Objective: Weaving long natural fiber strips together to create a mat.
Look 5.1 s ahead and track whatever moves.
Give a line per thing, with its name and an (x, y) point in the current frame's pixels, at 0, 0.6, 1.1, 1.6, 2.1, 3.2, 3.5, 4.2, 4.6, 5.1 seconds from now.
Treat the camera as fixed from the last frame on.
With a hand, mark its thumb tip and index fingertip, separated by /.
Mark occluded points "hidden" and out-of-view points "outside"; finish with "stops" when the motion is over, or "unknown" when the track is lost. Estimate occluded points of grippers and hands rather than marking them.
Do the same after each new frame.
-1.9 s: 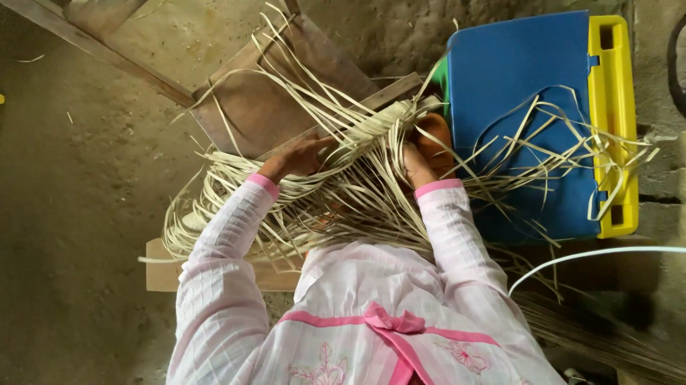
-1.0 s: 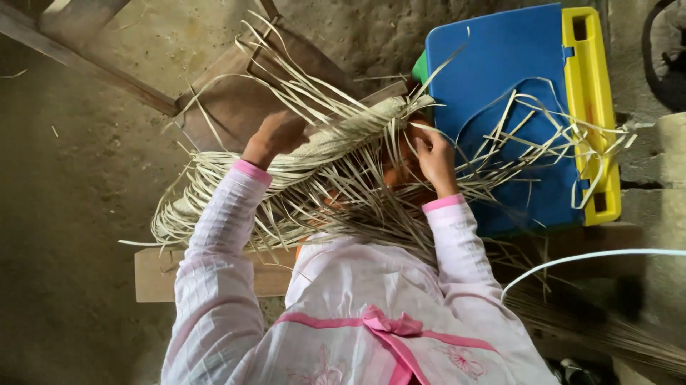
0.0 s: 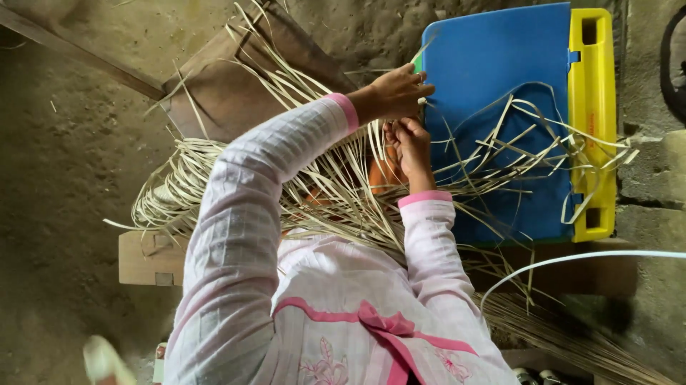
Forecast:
partly woven fiber mat with loose strips: (318, 166) (331, 173) (319, 172) (316, 170) (317, 165) (310, 152) stops
left hand: (404, 107)/(407, 106) (442, 95)/(456, 95) (402, 109)/(398, 104) (397, 116)/(398, 110) (401, 107)/(403, 106) (382, 106)/(394, 106) (407, 40)/(416, 44) (396, 111)/(398, 106) (389, 123)/(381, 116) (378, 118)/(379, 118)

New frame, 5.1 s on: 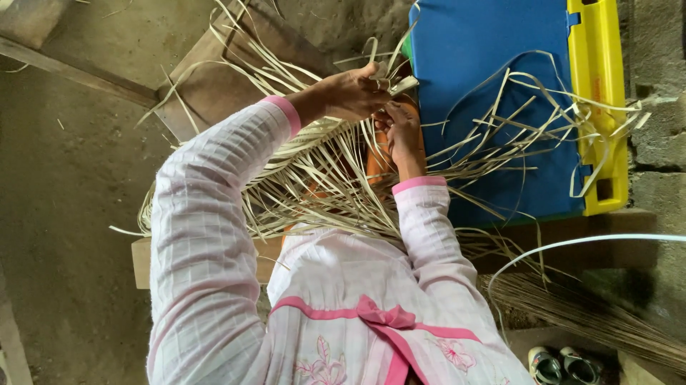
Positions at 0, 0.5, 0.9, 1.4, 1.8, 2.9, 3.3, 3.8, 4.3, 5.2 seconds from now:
left hand: (369, 106)/(369, 107) (292, 45)/(298, 43) (382, 103)/(378, 103) (380, 95)/(375, 100) (387, 101)/(376, 104) (378, 88)/(375, 94) (384, 100)/(381, 96) (379, 93)/(375, 93) (379, 93)/(379, 92) (381, 94)/(380, 96)
right hand: (388, 105)/(384, 102) (388, 104)/(385, 103) (388, 104)/(385, 103) (386, 115)/(380, 119) (388, 112)/(385, 114) (389, 94)/(389, 90) (387, 99)/(385, 99) (397, 97)/(391, 101) (382, 107)/(380, 103) (388, 101)/(385, 98)

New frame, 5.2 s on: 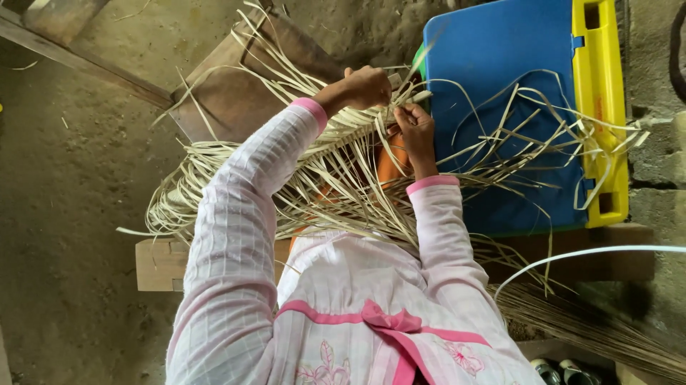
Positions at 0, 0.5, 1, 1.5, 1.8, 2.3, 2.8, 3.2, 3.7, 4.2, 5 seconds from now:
left hand: (389, 104)/(388, 106) (385, 102)/(383, 108) (384, 92)/(377, 107) (378, 91)/(372, 106) (394, 102)/(379, 112) (387, 110)/(386, 113) (384, 110)/(382, 113) (383, 107)/(382, 113) (385, 109)/(386, 112) (385, 100)/(384, 113) (395, 107)/(384, 109)
right hand: (396, 111)/(393, 108) (395, 111)/(395, 106) (389, 100)/(393, 98) (386, 120)/(385, 115) (391, 119)/(392, 114) (390, 117)/(388, 121) (416, 97)/(415, 102) (403, 104)/(400, 103) (407, 108)/(407, 110) (394, 114)/(395, 114) (385, 118)/(387, 110)

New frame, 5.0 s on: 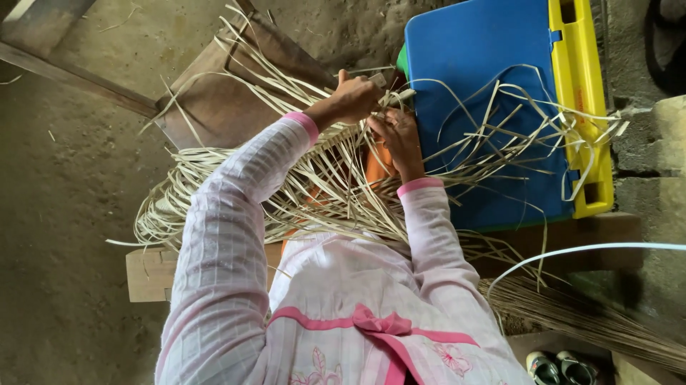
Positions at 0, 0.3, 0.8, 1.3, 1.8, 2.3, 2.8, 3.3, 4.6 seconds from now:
partly woven fiber mat with loose strips: (311, 158) (311, 157) (325, 159) (317, 154) (310, 151) (293, 154) (293, 152) (295, 154) (314, 166)
left hand: (383, 108)/(373, 111) (384, 105)/(378, 110) (407, 77)/(404, 82) (388, 83)/(389, 77) (363, 100)/(360, 86) (368, 129)/(371, 127) (370, 140)/(379, 129) (368, 147)/(377, 134) (375, 113)/(369, 113)

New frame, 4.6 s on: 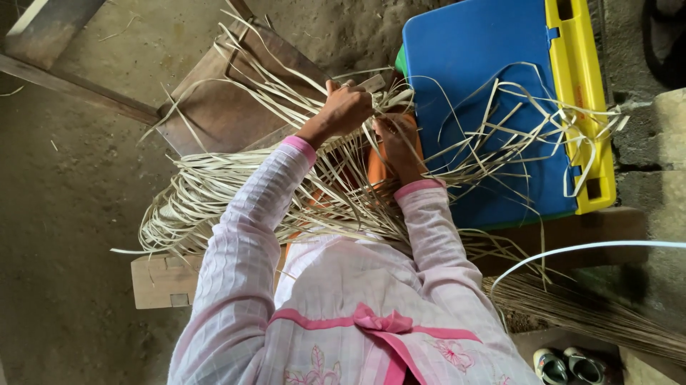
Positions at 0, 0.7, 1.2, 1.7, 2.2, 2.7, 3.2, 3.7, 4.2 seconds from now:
left hand: (374, 114)/(368, 114) (369, 111)/(368, 114) (361, 115)/(364, 114) (360, 106)/(357, 110) (352, 98)/(362, 96) (390, 94)/(381, 100) (379, 107)/(379, 108) (383, 102)/(376, 111) (389, 98)/(392, 100)
right hand: (377, 117)/(378, 118) (375, 128)/(378, 137) (500, 199)/(501, 197) (487, 179)/(496, 159) (441, 120)/(440, 113) (385, 130)/(387, 123) (382, 126)/(380, 128) (393, 104)/(389, 104) (376, 111)/(383, 112)

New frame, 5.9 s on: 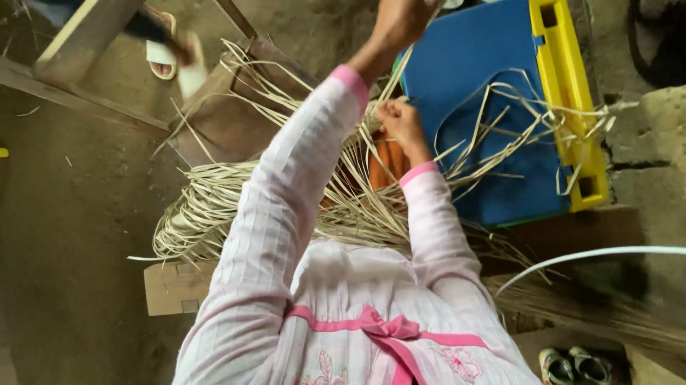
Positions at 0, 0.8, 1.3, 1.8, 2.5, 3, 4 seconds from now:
partly woven fiber mat with loose strips: (332, 180) (307, 152) (316, 169) (305, 171) (301, 159) stops
right hand: (378, 111)/(378, 107) (370, 119)/(370, 115) (371, 119)/(371, 112) (369, 121)/(367, 124) (367, 126)/(374, 108) stops

